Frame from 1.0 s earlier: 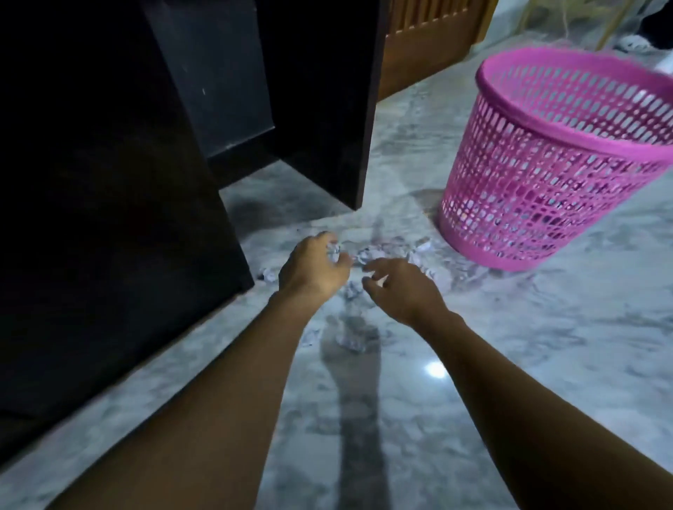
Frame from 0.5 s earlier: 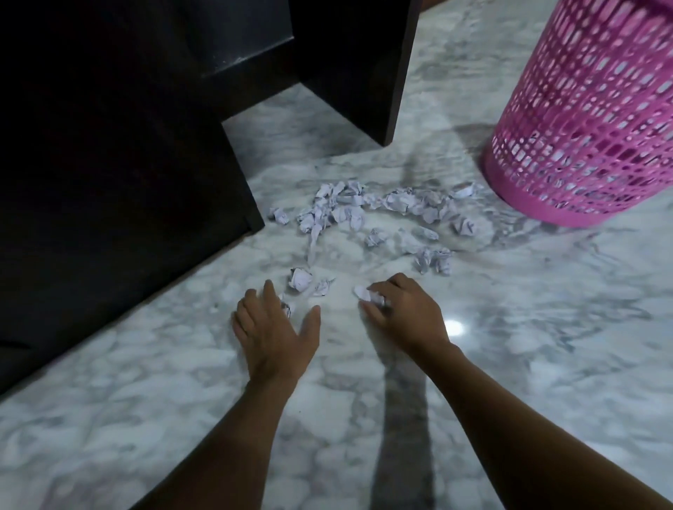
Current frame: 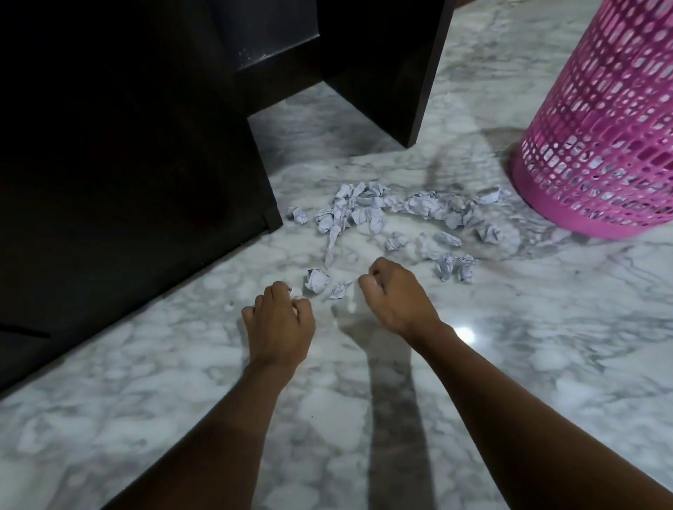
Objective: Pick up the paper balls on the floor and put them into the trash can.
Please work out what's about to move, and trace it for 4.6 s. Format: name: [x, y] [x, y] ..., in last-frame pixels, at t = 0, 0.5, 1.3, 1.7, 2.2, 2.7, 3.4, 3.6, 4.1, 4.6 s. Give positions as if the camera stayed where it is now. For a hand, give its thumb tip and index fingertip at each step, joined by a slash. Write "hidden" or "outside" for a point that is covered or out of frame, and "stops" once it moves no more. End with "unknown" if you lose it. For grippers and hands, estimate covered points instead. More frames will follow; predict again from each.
bunch of crumpled white paper balls: [381, 216] [381, 216] [392, 211] [400, 215] [398, 219] [395, 229] [401, 223] [424, 173] outside outside
left hand: [296, 300]/[291, 304] [311, 277]/[315, 260] [334, 221]/[321, 231] [336, 210]/[327, 221] [372, 214]/[373, 178] [398, 218]/[387, 204] [389, 202]/[386, 218] [412, 150]/[405, 172] outside outside
right hand: [364, 273]/[372, 284] [342, 290]/[351, 291] [456, 246]/[471, 266] [428, 256]/[458, 223] [414, 251]/[433, 181] [388, 233]/[390, 208] [405, 230]/[399, 224] [424, 188]/[425, 176] outside outside

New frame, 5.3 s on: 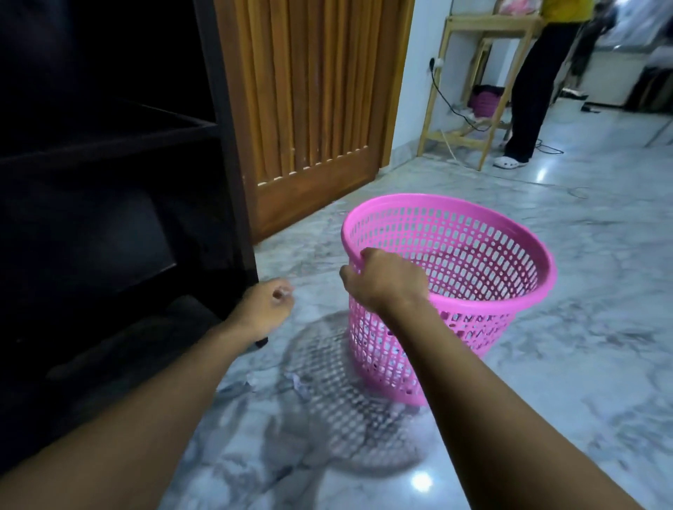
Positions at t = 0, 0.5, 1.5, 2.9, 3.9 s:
pink plastic trash basket: [436, 294] [436, 294] [436, 294] [436, 294] [232, 385]
left hand: [293, 292]/[296, 291] [254, 386]/[240, 364] [308, 382]/[295, 379] [355, 268]/[350, 267] [53, 426]/[40, 406]
right hand: [346, 262]/[363, 260] [344, 264]/[363, 259] [345, 270]/[361, 265] [363, 303]/[366, 294] [321, 287]/[327, 261]

